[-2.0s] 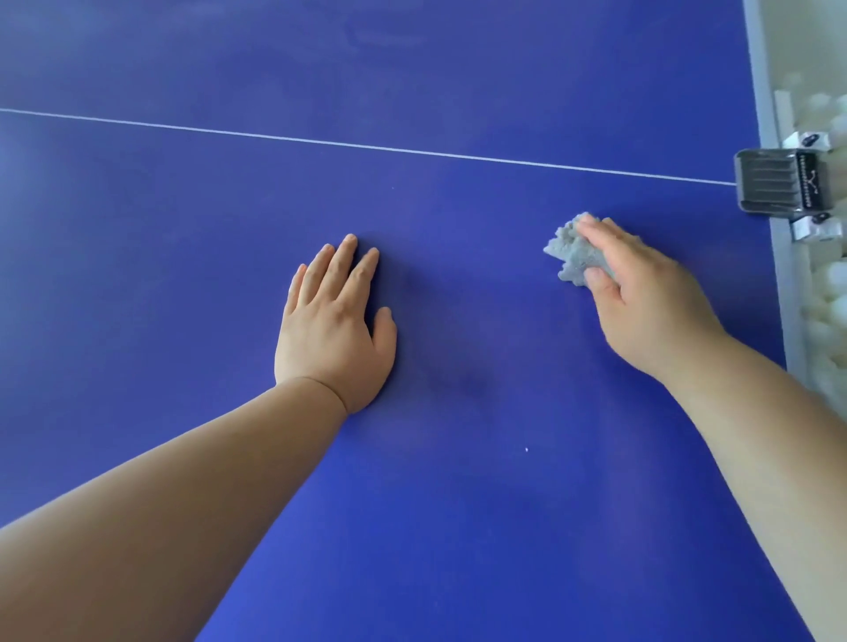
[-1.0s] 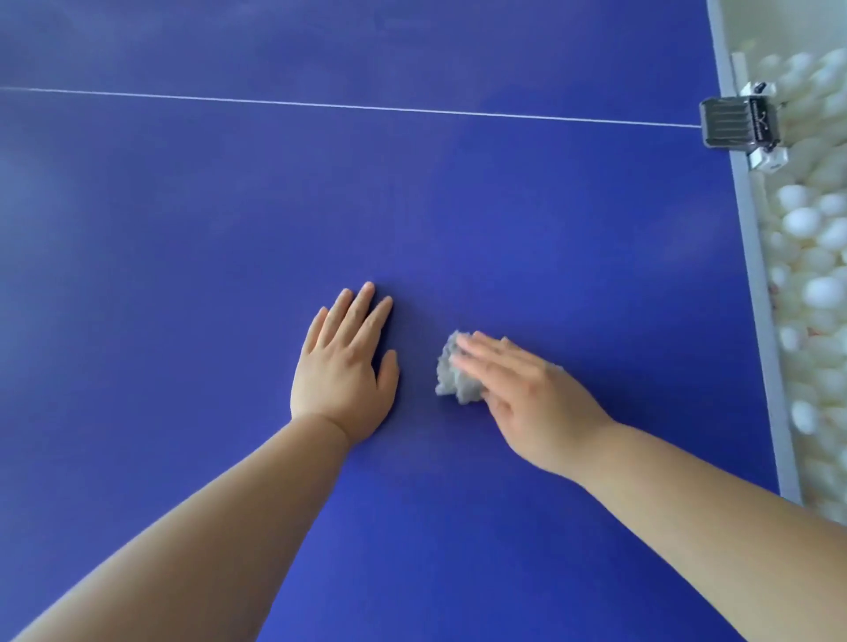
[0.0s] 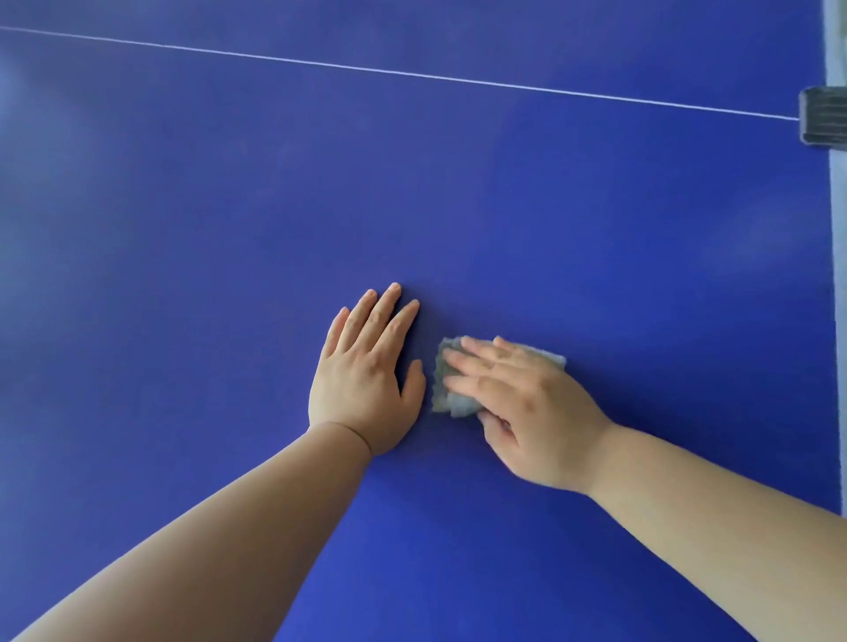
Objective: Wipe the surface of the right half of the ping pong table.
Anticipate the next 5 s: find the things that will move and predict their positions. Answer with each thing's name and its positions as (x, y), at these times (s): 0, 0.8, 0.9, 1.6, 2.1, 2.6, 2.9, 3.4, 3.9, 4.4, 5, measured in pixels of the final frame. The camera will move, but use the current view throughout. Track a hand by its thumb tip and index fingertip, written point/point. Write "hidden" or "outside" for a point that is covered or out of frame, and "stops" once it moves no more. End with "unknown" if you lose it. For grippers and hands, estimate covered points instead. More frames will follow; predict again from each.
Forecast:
small grey cleaning cloth: (479, 375) (588, 303) (602, 319) (457, 475) (449, 447) (512, 474) (507, 504) outside outside outside outside
left hand: (411, 356)/(405, 301) (408, 359)/(404, 306) (408, 374)/(403, 319) (388, 515)/(382, 445) (370, 510)/(364, 439) (370, 503)/(364, 438) (370, 502)/(363, 436) (301, 609)/(316, 525) (294, 608)/(306, 532) (294, 605)/(305, 532) (289, 613)/(302, 536)
right hand: (489, 402)/(447, 377) (606, 320)/(572, 290) (610, 345)/(599, 298) (467, 502)/(437, 454) (453, 481)/(430, 424) (503, 508)/(497, 448) (526, 539)/(510, 482) outside/(405, 625) outside outside outside

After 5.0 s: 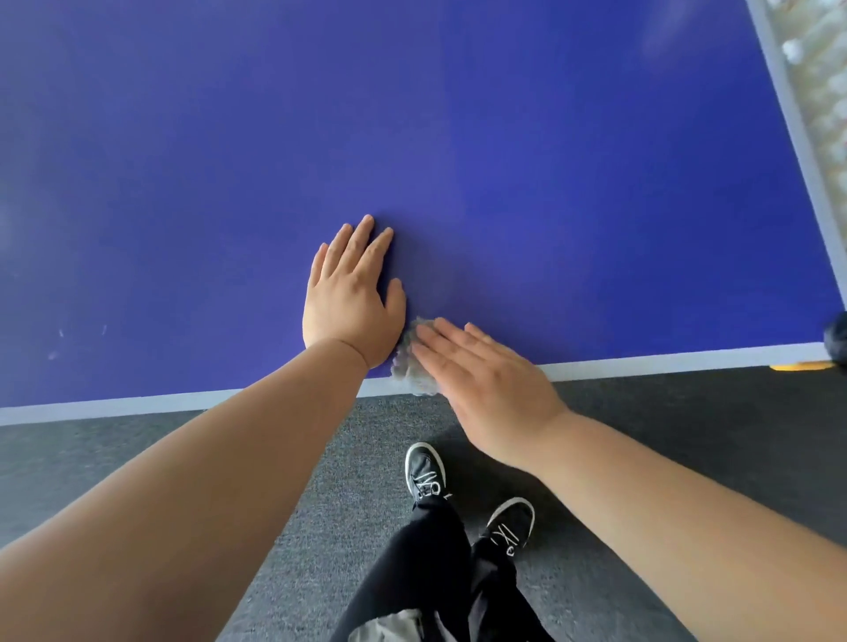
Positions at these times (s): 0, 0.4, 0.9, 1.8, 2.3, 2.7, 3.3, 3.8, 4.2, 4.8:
small grey cleaning cloth: (429, 359) (484, 282) (455, 241) (434, 221) (400, 242) (375, 370) (377, 316) (382, 329) (463, 247) (470, 157)
left hand: (390, 279)/(381, 232) (387, 278)/(381, 233) (315, 297)/(304, 247) (306, 296)/(303, 249) stops
right hand: (460, 379)/(426, 337) (479, 321)/(479, 269) (441, 271)/(455, 225) (446, 237)/(442, 206) (416, 260)/(400, 227) (397, 373)/(356, 352) (396, 315)/(358, 298) (403, 331)/(357, 308) (460, 274)/(444, 235) (467, 182)/(475, 133)

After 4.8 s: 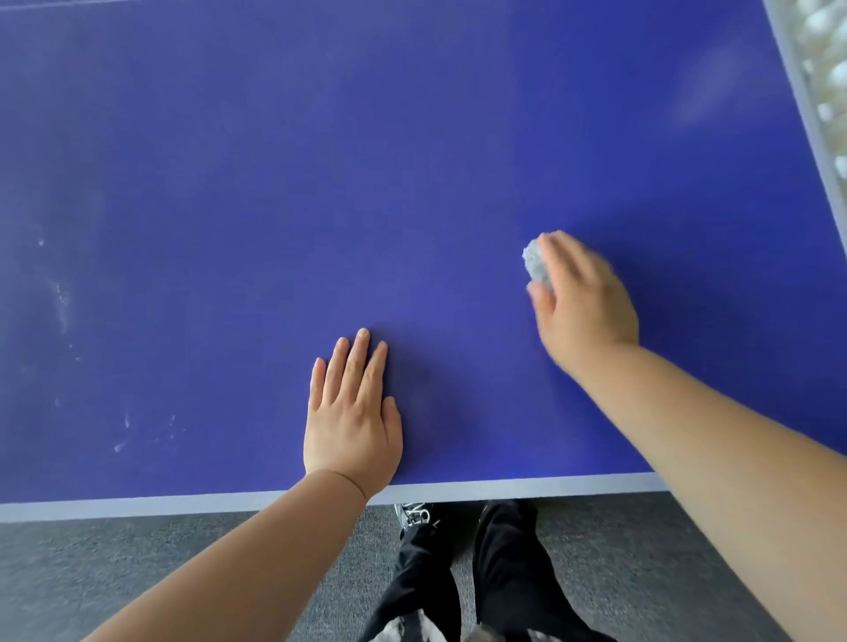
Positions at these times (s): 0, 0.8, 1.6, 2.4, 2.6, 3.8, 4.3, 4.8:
small grey cleaning cloth: (544, 263) (429, 330) (499, 129) (422, 313) (426, 161) (518, 62) (496, 32) (485, 31)
left hand: (382, 399)/(374, 348) (360, 252)/(342, 212) (367, 250)/(344, 212) (367, 250)/(344, 214) (366, 251)/(343, 215) (393, 146)/(377, 112) stops
right hand: (540, 287)/(550, 242) (454, 323)/(420, 322) (520, 133)/(494, 121) (435, 302)/(418, 317) (449, 160)/(427, 163) (534, 79)/(516, 63) (516, 43)/(492, 34) (508, 38)/(483, 30)

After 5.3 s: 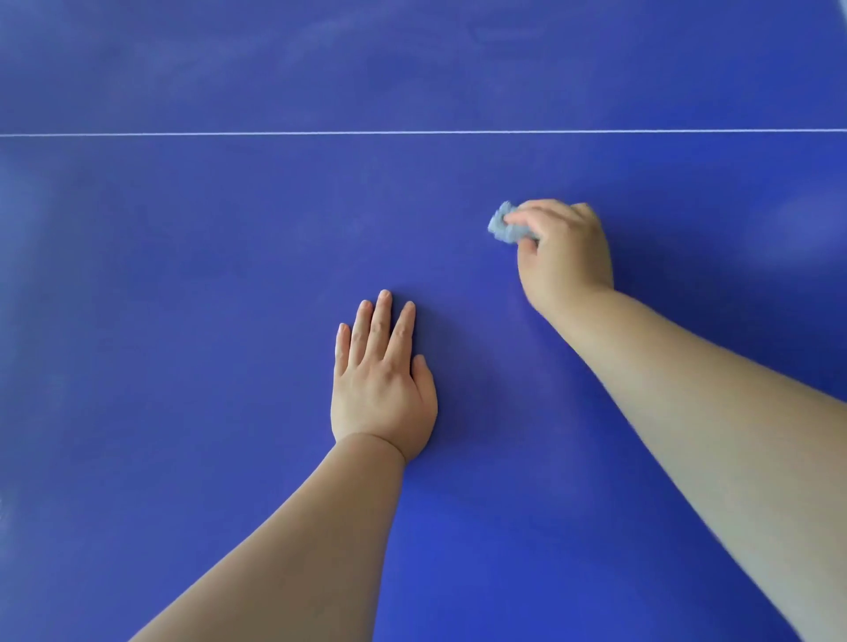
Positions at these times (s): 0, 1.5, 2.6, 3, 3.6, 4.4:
small grey cleaning cloth: (513, 224) (539, 173) (462, 220) (515, 168) (519, 182) (470, 186)
left hand: (410, 355)/(401, 303) (426, 253)/(401, 207) (426, 253)/(403, 208) (425, 253)/(402, 207) (426, 251)/(403, 205) (426, 251)/(391, 202)
right hand: (545, 240)/(509, 227) (518, 221)/(521, 174) (477, 245)/(445, 219) (502, 186)/(500, 136) (511, 147)/(514, 113) (443, 218)/(432, 179)

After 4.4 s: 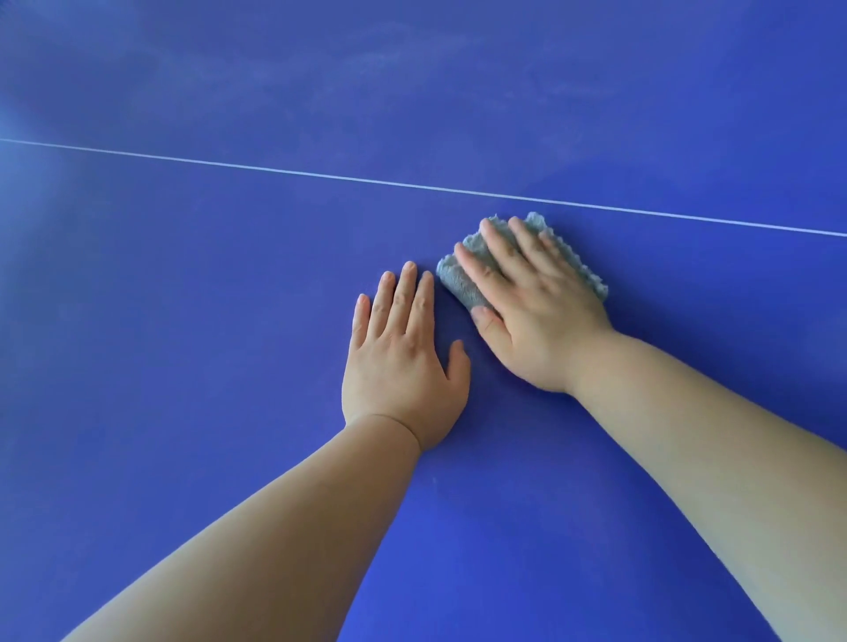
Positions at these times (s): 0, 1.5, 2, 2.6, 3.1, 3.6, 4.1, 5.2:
small grey cleaning cloth: (516, 269) (466, 307) (470, 337) (440, 433) (437, 524) (448, 444) (458, 419) (441, 543)
left hand: (454, 338)/(420, 272) (354, 412)/(333, 338) (351, 411)/(331, 336) (346, 411)/(332, 337) (336, 413)/(332, 342) (283, 574)/(277, 481) (281, 570)/(281, 478) (274, 598)/(273, 506)
right hand: (479, 303)/(471, 249) (421, 358)/(413, 289) (424, 390)/(410, 316) (414, 480)/(380, 420) (389, 574)/(379, 490) (388, 461)/(407, 387) (393, 433)/(426, 357) (372, 561)/(416, 462)

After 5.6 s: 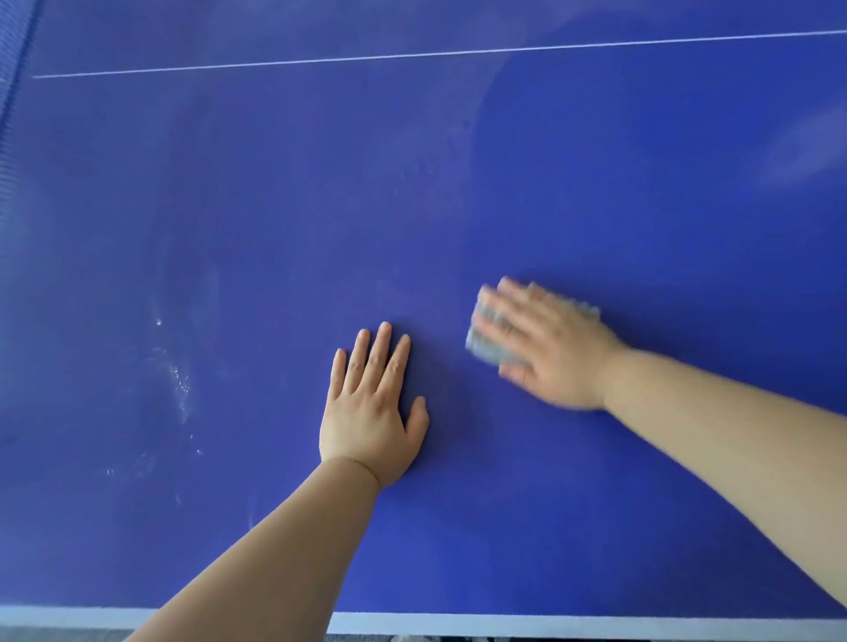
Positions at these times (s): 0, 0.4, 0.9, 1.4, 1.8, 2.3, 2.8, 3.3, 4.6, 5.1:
small grey cleaning cloth: (524, 327) (504, 442) (508, 469) (509, 452) (562, 407) (529, 478) (484, 565) (411, 612) (478, 422) (465, 415)
left hand: (414, 396)/(398, 339) (413, 395)/(398, 338) (413, 393)/(399, 336) (414, 394)/(399, 337) (412, 408)/(397, 353) (374, 524)/(365, 460) (375, 523)/(365, 459) (283, 537)/(275, 470) stops
right hand: (502, 359)/(480, 312) (481, 499)/(444, 444) (481, 514)/(450, 463) (480, 475)/(458, 429) (524, 421)/(522, 364) (509, 495)/(490, 452) (466, 576)/(432, 542) (396, 627)/(360, 586) (447, 420)/(455, 375) (438, 416)/(438, 372)

